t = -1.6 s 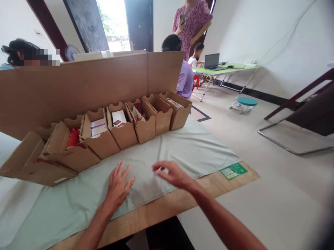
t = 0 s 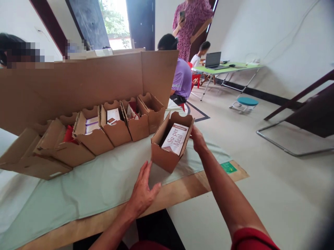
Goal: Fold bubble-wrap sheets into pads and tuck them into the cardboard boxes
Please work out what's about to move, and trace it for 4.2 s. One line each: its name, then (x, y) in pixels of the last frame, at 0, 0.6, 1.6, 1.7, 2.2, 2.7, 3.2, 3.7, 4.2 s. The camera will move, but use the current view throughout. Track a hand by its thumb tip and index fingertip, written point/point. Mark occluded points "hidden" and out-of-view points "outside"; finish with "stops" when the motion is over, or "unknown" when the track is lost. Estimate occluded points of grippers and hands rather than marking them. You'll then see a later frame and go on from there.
cardboard box with Super Meal carton: (172, 142) (155, 153) (161, 131) (161, 130) (152, 133) stops
bubble-wrap sheet: hidden hidden hidden hidden outside outside outside outside (75, 201)
left hand: (157, 182)/(151, 161) (141, 175)/(135, 160) (143, 151)/(135, 135) (142, 151)/(134, 136) (132, 190)/(129, 176) outside outside outside (34, 227)/(44, 224)
right hand: (193, 122)/(187, 127) (175, 160)/(175, 152) (167, 135)/(172, 130) (167, 136)/(173, 129) (137, 173)/(138, 164) (123, 180)/(126, 172) (122, 180)/(126, 172) (101, 195)/(100, 179) (108, 188)/(105, 190)

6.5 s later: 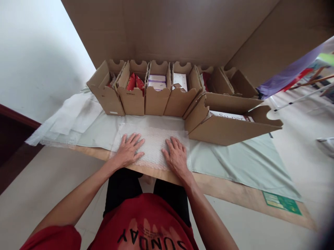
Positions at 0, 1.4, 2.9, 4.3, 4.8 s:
bubble-wrap sheet: (151, 141) (149, 143) (152, 144) (151, 152) (151, 153)
left hand: (141, 152)/(144, 141) (128, 145)/(129, 135) (125, 162)/(128, 151) (111, 154)/(111, 155) (116, 147)/(114, 148)
right hand: (164, 149)/(166, 141) (167, 139)/(169, 132) (175, 165)/(173, 157) (191, 167)/(191, 170) (187, 158)/(188, 159)

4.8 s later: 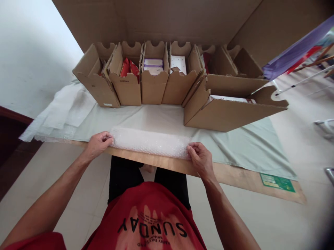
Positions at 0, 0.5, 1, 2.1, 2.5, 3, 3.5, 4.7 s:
bubble-wrap sheet: (150, 142) (152, 143) (152, 142) (152, 144) (160, 144) (155, 148) (154, 149) (155, 129)
left hand: (114, 138)/(112, 140) (115, 138)/(114, 139) (114, 138)/(113, 133) (111, 136)/(111, 138) (139, 104)/(139, 105) (146, 117)/(149, 116) (141, 166)/(153, 160) (146, 143)/(144, 131)
right hand: (187, 146)/(188, 146) (187, 147)/(188, 140) (186, 146)/(188, 140) (186, 143)/(188, 146) (178, 171)/(175, 155) (159, 182)/(153, 177) (159, 185)/(154, 179) (161, 138)/(163, 126)

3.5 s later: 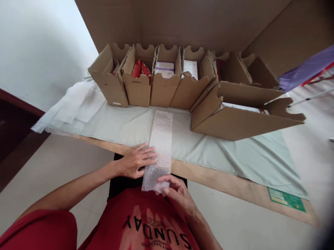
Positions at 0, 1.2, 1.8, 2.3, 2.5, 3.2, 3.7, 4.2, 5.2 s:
bubble-wrap sheet: (160, 151) (162, 132) (162, 133) (163, 132) (162, 132) (160, 136) (160, 135) (160, 136) (160, 149)
left hand: (145, 167)/(157, 163) (151, 144)/(151, 132) (151, 142)/(155, 137) (151, 141)/(154, 137) (152, 153)/(156, 143) (150, 147)/(152, 144) (150, 142)/(151, 135) (147, 143)/(150, 135) (151, 146)/(153, 144)
right hand: (163, 188)/(157, 181) (168, 141)/(170, 129) (168, 151)/(165, 143) (161, 154)/(159, 145) (163, 152)/(159, 147) (166, 147)/(164, 144) (165, 144)/(166, 136) (165, 153)/(160, 145) (169, 148)/(166, 147)

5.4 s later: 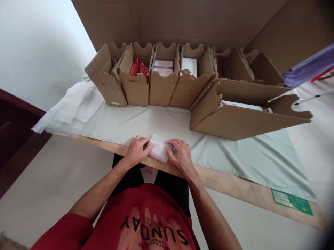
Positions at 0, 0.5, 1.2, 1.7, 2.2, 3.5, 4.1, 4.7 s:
bubble-wrap sheet: (159, 149) (158, 150) (169, 157) (191, 159) (282, 95) (232, 92) (223, 99) (219, 100)
left hand: (150, 146)/(152, 143) (150, 146)/(152, 138) (165, 155)/(168, 146) (185, 160)/(192, 152) (225, 119)/(241, 107) (220, 121)/(238, 109) (221, 120)/(241, 108) (221, 120)/(243, 107)
right hand: (167, 146)/(165, 143) (163, 147)/(161, 146) (174, 156)/(173, 155) (200, 159)/(197, 156) (320, 82)/(329, 83) (240, 92)/(238, 88) (226, 104)/(222, 107) (224, 104)/(216, 108)

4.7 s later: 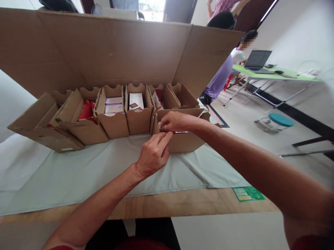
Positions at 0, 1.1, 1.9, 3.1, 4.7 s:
cardboard box with Super Meal carton: (184, 133) (185, 131) (158, 144) (208, 152) hidden
bubble-wrap sheet: (161, 126) (161, 129) (120, 146) (175, 138) hidden
left hand: (164, 145)/(173, 131) (171, 148)/(159, 127) (129, 169)/(120, 149) (179, 155)/(173, 138) (183, 157)/(177, 139)
right hand: (165, 128)/(162, 132) (204, 141)/(205, 129) (175, 165)/(179, 151) (215, 173)/(222, 166) unknown

